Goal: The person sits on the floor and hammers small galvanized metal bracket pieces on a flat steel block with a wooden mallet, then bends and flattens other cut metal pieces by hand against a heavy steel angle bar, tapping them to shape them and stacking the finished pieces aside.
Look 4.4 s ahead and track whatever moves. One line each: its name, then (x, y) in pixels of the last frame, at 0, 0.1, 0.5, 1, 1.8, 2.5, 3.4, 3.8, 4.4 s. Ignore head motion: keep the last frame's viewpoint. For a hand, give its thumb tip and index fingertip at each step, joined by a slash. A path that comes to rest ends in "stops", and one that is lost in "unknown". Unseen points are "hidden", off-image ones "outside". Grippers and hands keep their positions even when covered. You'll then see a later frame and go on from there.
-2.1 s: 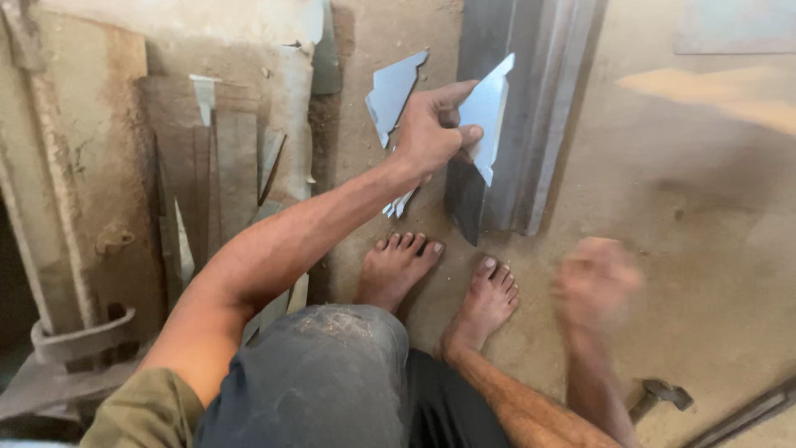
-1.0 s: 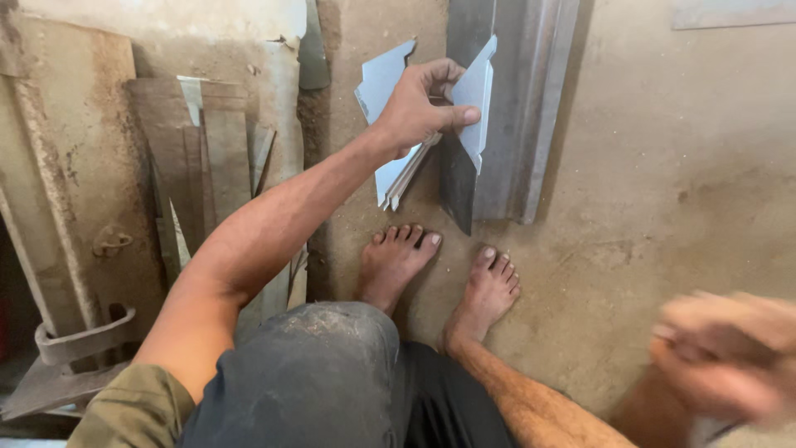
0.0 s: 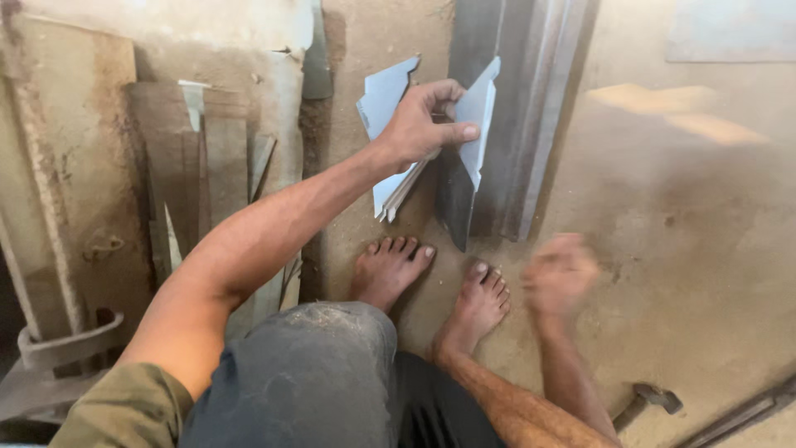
wooden mallet: (659, 156) (747, 281) (757, 309) (642, 146) (724, 187) (763, 354) (636, 169) (569, 188) (749, 248)
left hand: (476, 133)/(472, 111) (477, 134)/(472, 113) (481, 132)/(472, 115) (485, 136)/(474, 115) (485, 150)/(466, 99) (485, 148)/(468, 94) (473, 142)/(463, 93) (482, 146)/(467, 88) (474, 146)/(460, 93)
right hand: (627, 265)/(579, 262) (660, 293)/(598, 278) (587, 242)/(558, 247) (617, 226)/(582, 244) (656, 264)/(607, 269) (644, 311)/(595, 285) (571, 249)/(549, 261) (641, 276)/(594, 271) (652, 263)/(595, 259)

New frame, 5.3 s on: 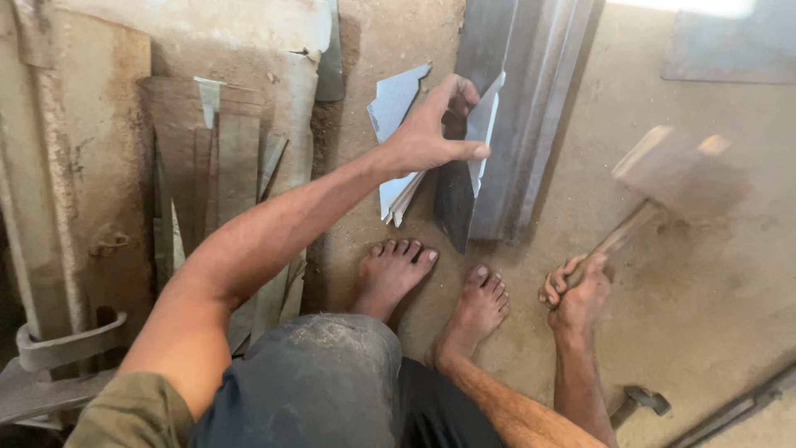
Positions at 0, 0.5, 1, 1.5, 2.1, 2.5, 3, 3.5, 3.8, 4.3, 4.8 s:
wooden mallet: (655, 203) (619, 231) (616, 229) (616, 232) (616, 232) (616, 232) (616, 232) (616, 232) (616, 232) (638, 236) hidden
triangular galvanized metal piece: (484, 128) (416, 169) (400, 176) stops
triangular galvanized metal piece: (397, 97) (397, 97) (407, 83) (463, 122) (449, 136) (448, 133) (440, 137) (469, 148) (452, 124) (499, 139) (498, 137)
heavy steel angle bar: (517, 119) (517, 119) (517, 119) (517, 119) (517, 119) (517, 119) (499, 129) (533, 134) (528, 139) stops
left hand: (488, 150)/(473, 103) (408, 183)/(406, 137) (385, 111)/(385, 72) (460, 132)/(445, 76) (443, 155)/(441, 111) (439, 151)/(441, 111) (428, 149)/(436, 104) (454, 162)/(458, 119) (446, 145)/(453, 102) (488, 147)/(496, 100) (489, 146)/(494, 98)
right hand: (589, 255)/(564, 269) (568, 281)/(586, 283) (567, 277)/(579, 283) (465, 217)/(499, 181) (442, 196)/(456, 154) (442, 198)/(456, 155) (486, 231)/(467, 223) (521, 241)/(503, 223) (554, 270)/(579, 257) (585, 301)/(590, 288) (662, 374)/(644, 354)

